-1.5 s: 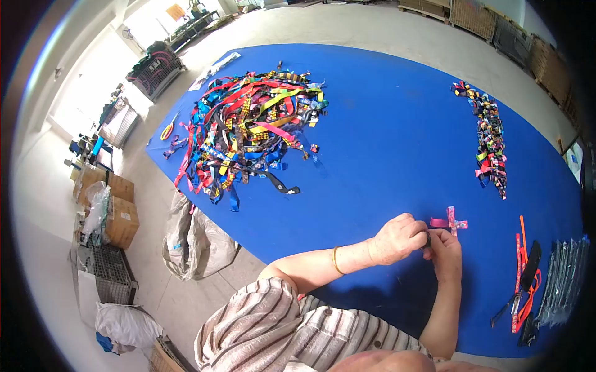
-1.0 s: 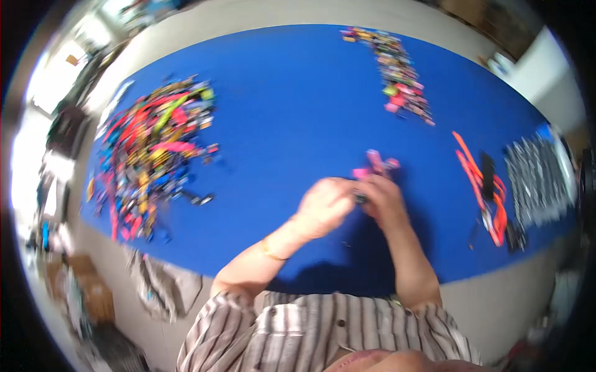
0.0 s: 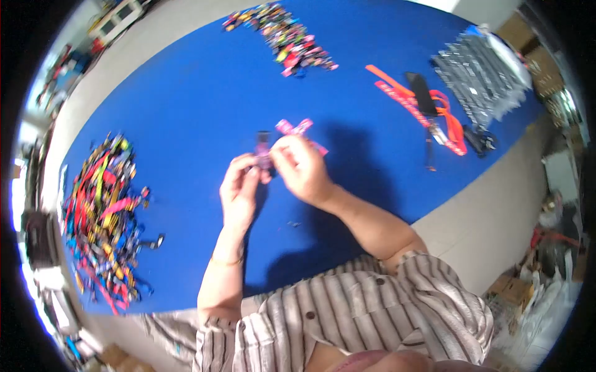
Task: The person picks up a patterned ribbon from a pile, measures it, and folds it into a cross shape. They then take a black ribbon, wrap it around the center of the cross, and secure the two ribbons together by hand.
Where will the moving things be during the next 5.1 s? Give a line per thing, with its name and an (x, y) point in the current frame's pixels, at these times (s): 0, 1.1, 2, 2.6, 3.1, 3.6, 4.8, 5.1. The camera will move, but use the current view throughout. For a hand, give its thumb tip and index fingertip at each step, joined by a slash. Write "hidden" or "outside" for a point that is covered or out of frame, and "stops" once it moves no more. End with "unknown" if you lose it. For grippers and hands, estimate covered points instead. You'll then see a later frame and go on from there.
purple and black patterned ribbon: (264, 159) (254, 167) (256, 168) (264, 168) (259, 167) (256, 165) (264, 166) (267, 163)
left hand: (255, 170)/(258, 162) (254, 167)/(248, 154) (258, 169)/(253, 156) (247, 164)/(253, 165) (244, 164)/(247, 166) (246, 163)/(242, 166) (254, 168)/(245, 164) (258, 168)/(255, 160)
right hand: (276, 153)/(277, 152) (266, 160)/(264, 158) (276, 153)/(276, 149) (266, 159)/(266, 161) (268, 153)/(269, 158) (262, 171)/(260, 158) (269, 155)/(274, 160) (267, 159)/(271, 162)

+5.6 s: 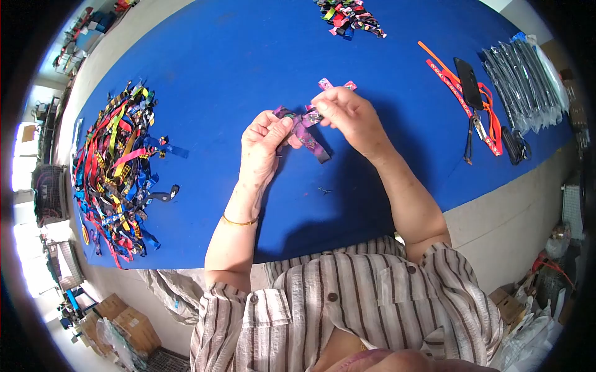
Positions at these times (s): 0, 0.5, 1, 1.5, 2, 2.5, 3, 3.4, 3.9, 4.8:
purple and black patterned ribbon: (299, 126) (310, 136) (314, 133) (305, 133) (302, 132) (321, 146) (302, 128) (306, 129) (282, 119) (315, 136)
left hand: (287, 120)/(288, 123) (308, 134)/(308, 130) (308, 133)/(302, 136) (302, 128)/(304, 124) (298, 127)/(300, 121) (321, 145)/(322, 145) (295, 121)/(297, 127) (299, 123)/(301, 127) (278, 112)/(280, 116) (313, 134)/(315, 134)
right hand: (318, 104)/(314, 105) (307, 122)/(311, 123) (312, 114)/(313, 114) (308, 124)/(309, 126) (309, 117)/(311, 116) (308, 123)/(310, 127) (314, 122)/(304, 106) (314, 109)/(305, 101) (307, 137)/(309, 137) (311, 118)/(312, 119)

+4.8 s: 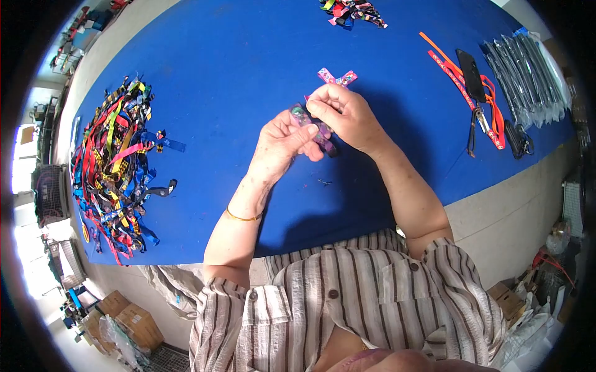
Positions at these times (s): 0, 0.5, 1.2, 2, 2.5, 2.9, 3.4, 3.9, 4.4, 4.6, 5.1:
purple and black patterned ribbon: (315, 126) (306, 119) (300, 115) (303, 116) (305, 116) (303, 117) (297, 119) (294, 122) (324, 91) (331, 84) (334, 85)
left hand: (312, 125)/(314, 125) (294, 112)/(297, 116) (287, 109)/(291, 109) (288, 107)/(292, 114) (299, 117)/(291, 117) (284, 109)/(292, 114) (271, 106)/(288, 116) (272, 104)/(283, 122) (298, 114)/(297, 110) (301, 116)/(301, 110) (303, 119)/(303, 116)
right hand: (311, 108)/(312, 109) (317, 109)/(306, 99) (312, 109)/(305, 101) (315, 110)/(310, 113) (317, 106)/(315, 106) (317, 103)/(313, 109) (317, 102)/(308, 114) (302, 123)/(309, 128) (332, 90)/(340, 98) (338, 81)/(346, 93) (339, 82)/(351, 92)

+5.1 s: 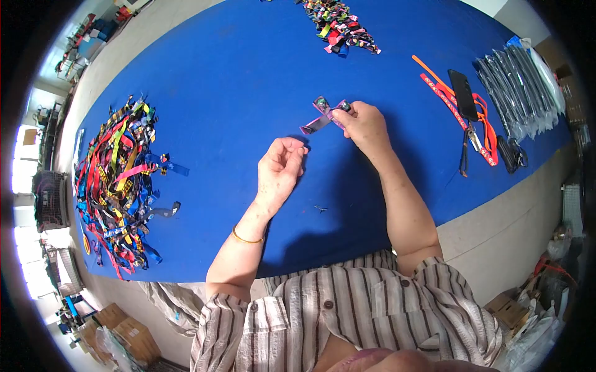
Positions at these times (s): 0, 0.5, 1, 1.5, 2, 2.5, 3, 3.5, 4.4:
purple and black patterned ribbon: (329, 114) (332, 109) (331, 113) (333, 113) (327, 110) (320, 106) (323, 104) (326, 106) (337, 116)
left hand: (300, 149)/(300, 146) (320, 135)/(333, 113) (324, 135)/(331, 112) (323, 138)/(328, 114) (327, 142)/(332, 125) (324, 137)/(329, 111) (321, 136)/(330, 112) (324, 136)/(329, 113) (281, 125)/(279, 107)
right hand: (334, 112)/(345, 121) (336, 113)/(347, 120) (340, 108)/(350, 116) (349, 112)/(366, 119) (309, 93)/(325, 114) (332, 76)/(335, 99) (337, 77)/(338, 97) (336, 77)/(336, 97) (280, 158)/(303, 163)

